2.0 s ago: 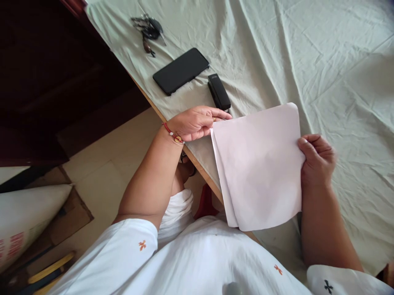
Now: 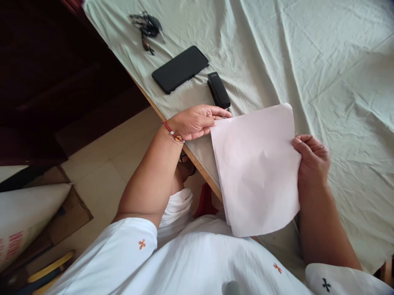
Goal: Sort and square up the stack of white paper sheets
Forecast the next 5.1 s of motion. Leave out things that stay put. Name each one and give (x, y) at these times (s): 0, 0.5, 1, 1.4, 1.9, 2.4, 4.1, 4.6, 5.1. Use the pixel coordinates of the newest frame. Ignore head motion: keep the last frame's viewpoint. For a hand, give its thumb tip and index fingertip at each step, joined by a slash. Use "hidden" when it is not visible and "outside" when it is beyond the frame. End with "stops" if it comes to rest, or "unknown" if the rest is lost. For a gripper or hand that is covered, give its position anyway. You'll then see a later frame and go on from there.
stack of white paper sheets: (256, 170) (257, 173) (252, 168) (252, 170) (255, 170) (270, 104) (270, 133) (266, 145) (263, 156)
right hand: (292, 141)/(294, 143) (288, 144)/(290, 147) (281, 145)/(283, 142) (278, 145)/(276, 143) (285, 142)/(284, 138) (390, 147)/(322, 130) (305, 159)/(312, 147) unknown

